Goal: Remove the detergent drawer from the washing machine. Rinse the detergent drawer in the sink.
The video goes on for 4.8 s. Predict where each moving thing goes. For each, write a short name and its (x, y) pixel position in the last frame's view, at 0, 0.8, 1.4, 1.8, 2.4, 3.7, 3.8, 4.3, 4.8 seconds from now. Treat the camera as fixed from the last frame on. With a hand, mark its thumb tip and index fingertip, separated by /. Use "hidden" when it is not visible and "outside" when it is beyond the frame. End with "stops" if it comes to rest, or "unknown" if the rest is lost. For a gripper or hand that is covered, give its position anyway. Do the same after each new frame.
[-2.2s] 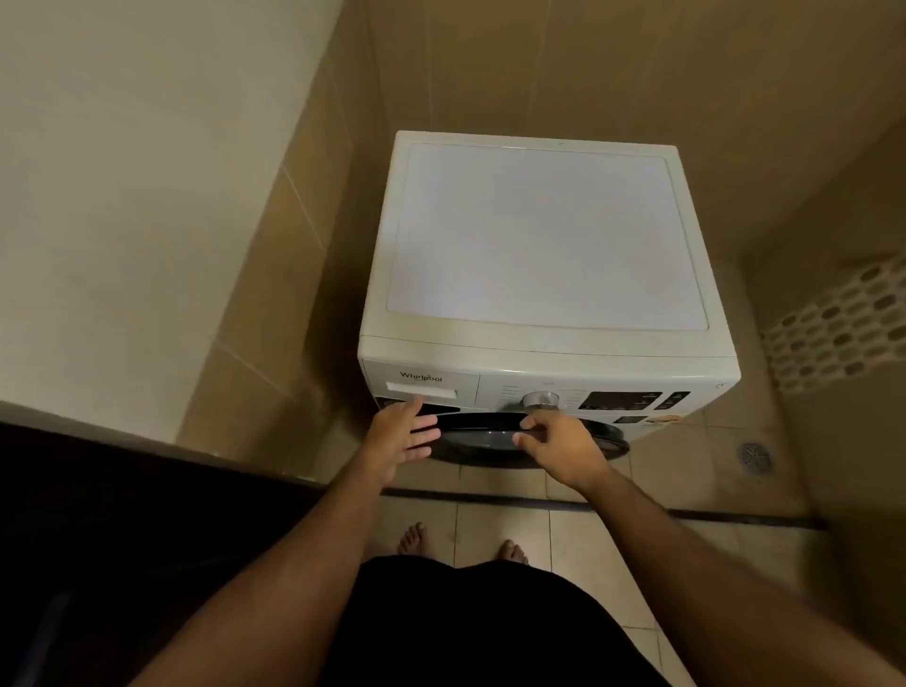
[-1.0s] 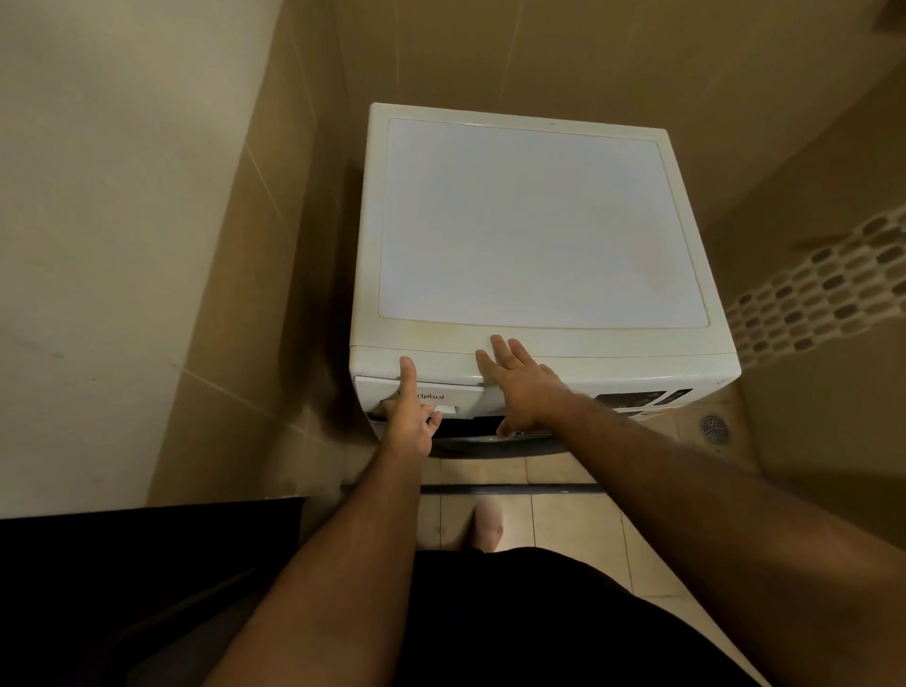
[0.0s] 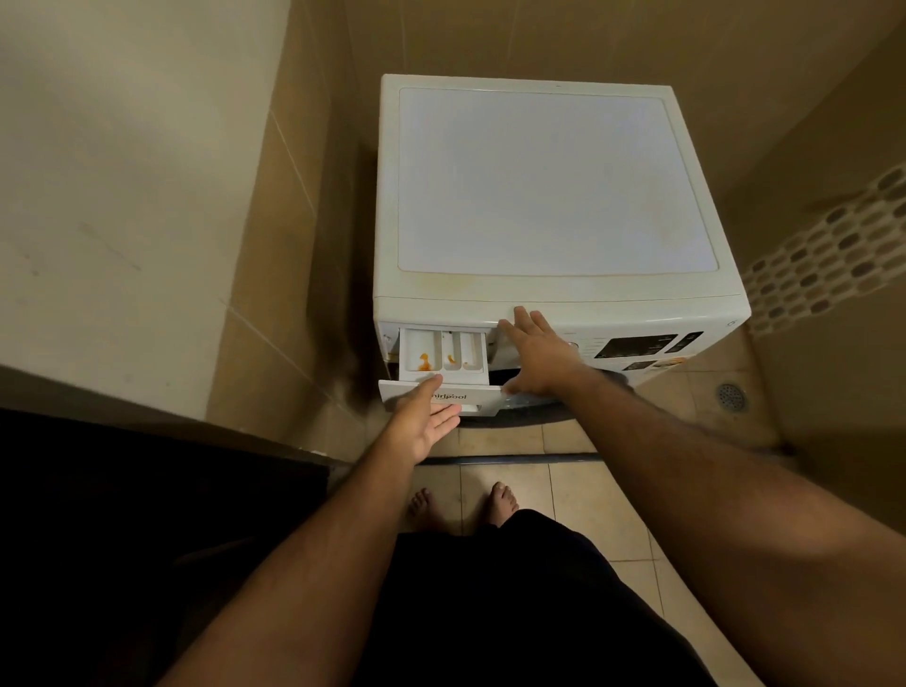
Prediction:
white plastic detergent drawer: (442, 367) (450, 392) (444, 382) (443, 381) (448, 398) (646, 510) (706, 510) outside outside
left hand: (446, 381)/(442, 387) (450, 419)/(445, 428) (437, 409)/(439, 420) (441, 416)/(440, 421) (442, 447)/(442, 455) (519, 481)/(534, 475) (574, 465)/(592, 475) outside outside
right hand: (506, 389)/(505, 316) (499, 429)/(505, 376) (478, 362)/(470, 335) (478, 360)/(473, 348) (489, 405)/(482, 381) (677, 518)/(685, 502) (729, 523)/(733, 505) outside outside

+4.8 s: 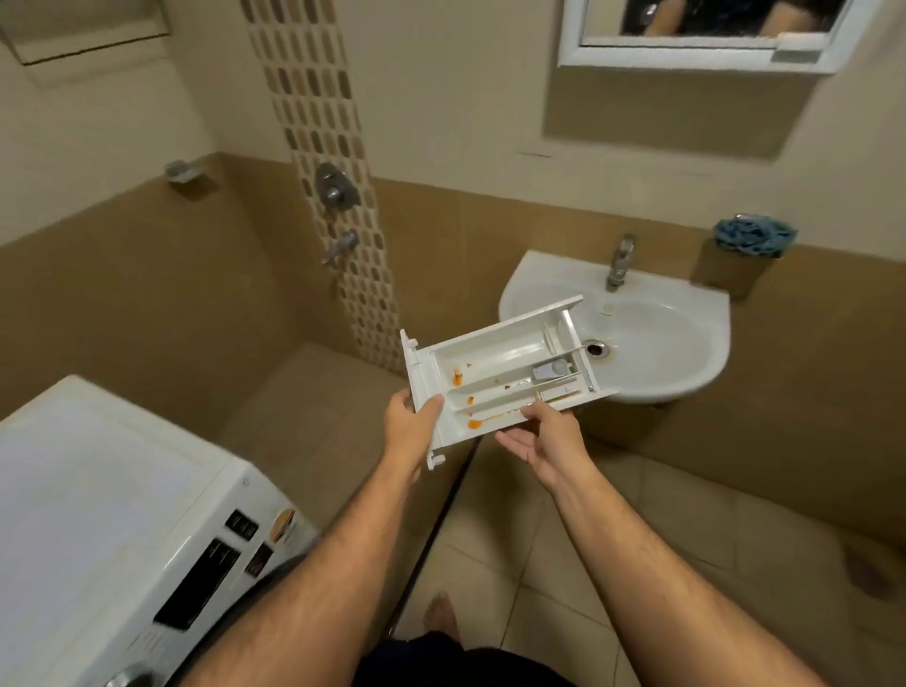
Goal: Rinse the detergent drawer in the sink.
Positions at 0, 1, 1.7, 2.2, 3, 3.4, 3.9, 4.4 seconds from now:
white plastic detergent drawer: (498, 380) (634, 287) (627, 305) (623, 295) (622, 301) (619, 286) (624, 281) (627, 282)
left hand: (438, 398)/(423, 386) (577, 287)/(573, 251) (574, 292)/(588, 287) (587, 303)/(584, 301) (573, 305)/(577, 307) (590, 293)/(585, 295) (587, 298)/(580, 295) (595, 294)/(591, 299)
right hand: (523, 410)/(523, 394) (633, 320)/(633, 314) (628, 327)/(622, 324) (643, 324)/(632, 322) (653, 308)/(660, 327) (630, 252)/(636, 257) (621, 245)/(626, 248) (626, 245)/(628, 245)

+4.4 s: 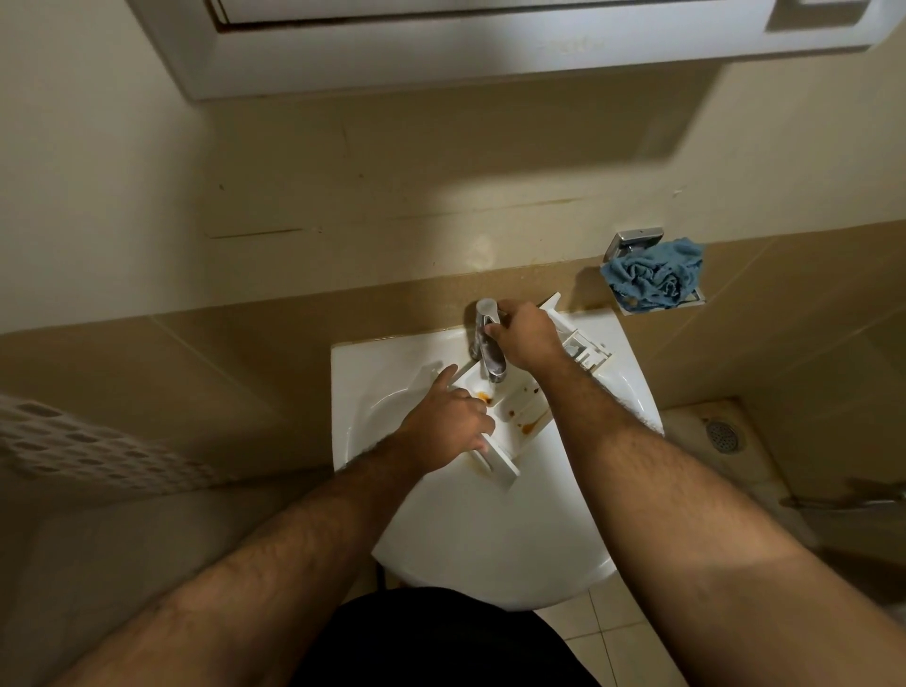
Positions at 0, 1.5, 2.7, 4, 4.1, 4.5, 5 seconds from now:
white plastic detergent drawer: (520, 390) (524, 391) (522, 390) (535, 418) (528, 411) (506, 427) (504, 427)
left hand: (485, 433)/(478, 431) (485, 436)/(479, 434) (479, 436)/(477, 434) (472, 431)/(444, 408) (475, 428)/(455, 428) (458, 412)/(442, 404) (454, 401)/(430, 389)
right hand: (490, 323)/(489, 313) (489, 325)/(486, 317) (490, 326)/(487, 320) (545, 395)/(539, 397) (536, 390)/(530, 393) (529, 424)/(517, 427) (480, 397)/(482, 378)

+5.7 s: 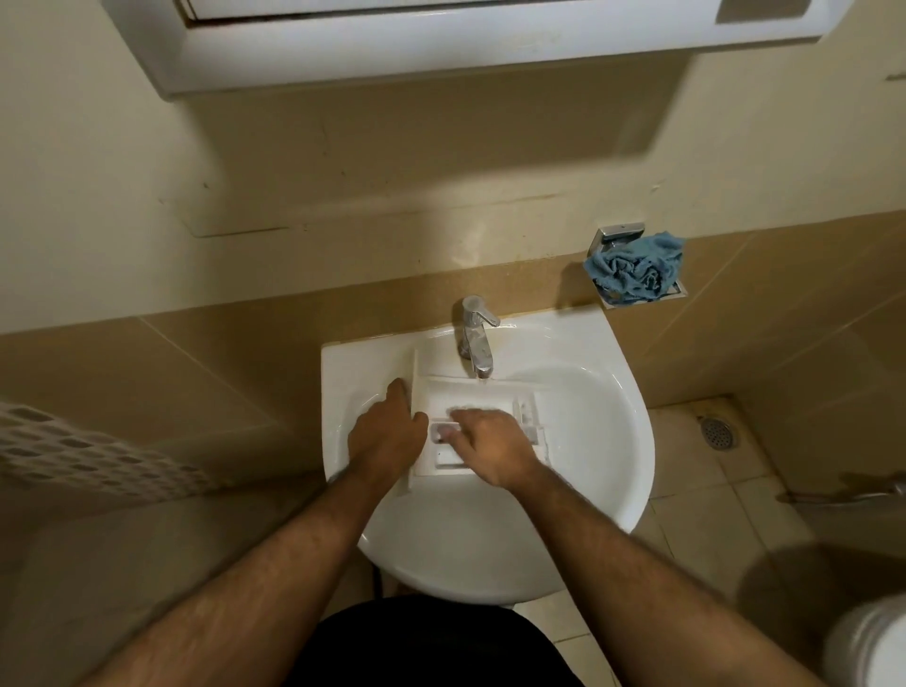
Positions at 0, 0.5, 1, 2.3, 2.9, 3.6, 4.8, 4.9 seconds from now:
white plastic detergent drawer: (471, 426) (515, 425) (540, 431) (495, 413) (471, 438) (427, 444) (523, 438) (523, 445)
left hand: (420, 405)/(404, 384) (454, 417)/(441, 392) (467, 420)/(469, 400) (439, 429)/(421, 414) (410, 427)/(392, 425) (363, 434)/(346, 426) (449, 419)/(459, 420) (449, 420)/(462, 418)
right hand: (445, 423)/(452, 416) (470, 411)/(468, 421) (509, 405)/(508, 416) (505, 412)/(508, 401) (529, 414)/(539, 407) (482, 425)/(496, 407) (559, 398)/(570, 366) (550, 394)/(558, 366)

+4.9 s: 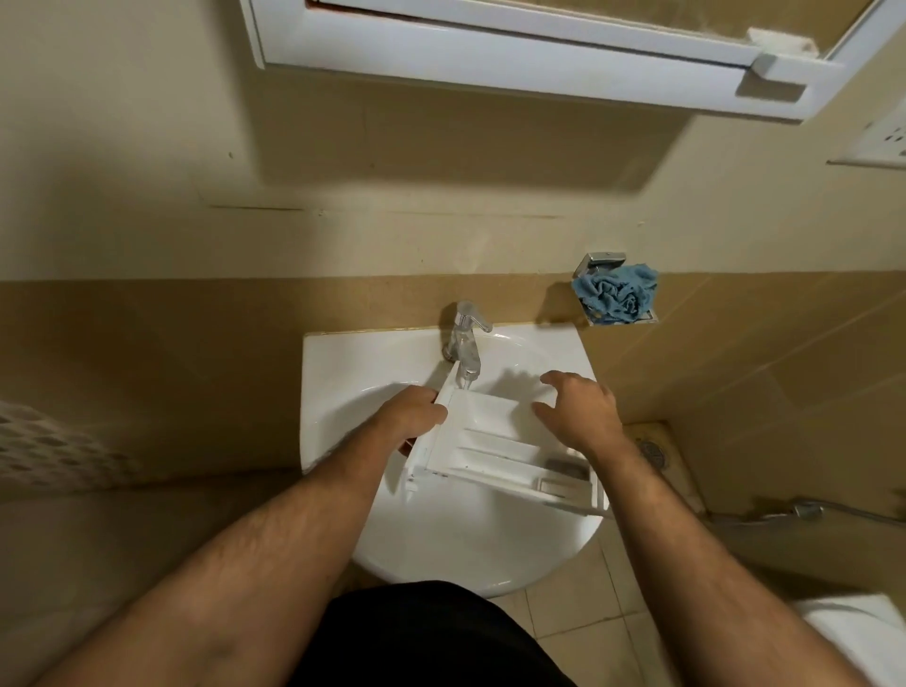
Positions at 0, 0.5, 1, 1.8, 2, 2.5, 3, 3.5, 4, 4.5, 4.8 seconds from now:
white plastic detergent drawer: (505, 446) (481, 491) (492, 482) (499, 473) (497, 449) (454, 419) (457, 405) (463, 408) (470, 405) (487, 414) (486, 409)
left hand: (438, 417)/(448, 417) (431, 432)/(448, 421) (430, 401)/(426, 392) (448, 416)/(448, 446) (399, 372)/(421, 403) (397, 417)/(384, 410) (384, 405)/(383, 379) (391, 389)/(394, 380) (401, 373)/(392, 371) (405, 389)/(409, 391) (406, 391)/(405, 386)
right hand: (534, 400)/(542, 375) (493, 437)/(490, 445) (526, 449)/(519, 457) (534, 499)/(529, 490) (521, 485)/(520, 464) (451, 452)/(465, 444) (457, 452)/(450, 472) (534, 413)/(567, 402) (541, 414)/(541, 419) (561, 410)/(566, 416) (556, 414)/(569, 407)

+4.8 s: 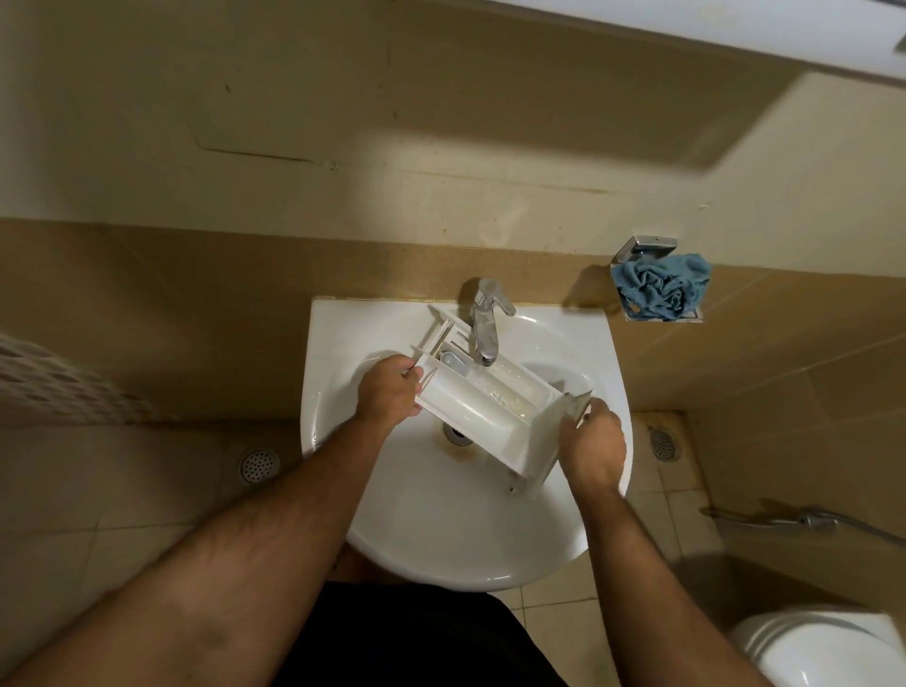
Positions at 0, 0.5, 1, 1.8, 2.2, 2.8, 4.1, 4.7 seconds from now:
white plastic detergent drawer: (498, 397) (490, 394) (491, 394) (484, 398) (504, 423) (522, 415) (506, 404) (500, 409)
left hand: (415, 369)/(414, 363) (412, 353)/(412, 360) (416, 348)/(413, 358) (400, 365)/(400, 376) (418, 399)/(420, 410) (438, 415)/(434, 401) (433, 389)/(440, 375) (427, 368)/(433, 358)
right hand: (573, 411)/(588, 404) (468, 404)/(472, 375) (497, 415)/(485, 385) (476, 405)/(483, 381) (518, 420)/(512, 401) (541, 401)/(525, 394) (534, 407)/(518, 383) (492, 413)/(493, 380)

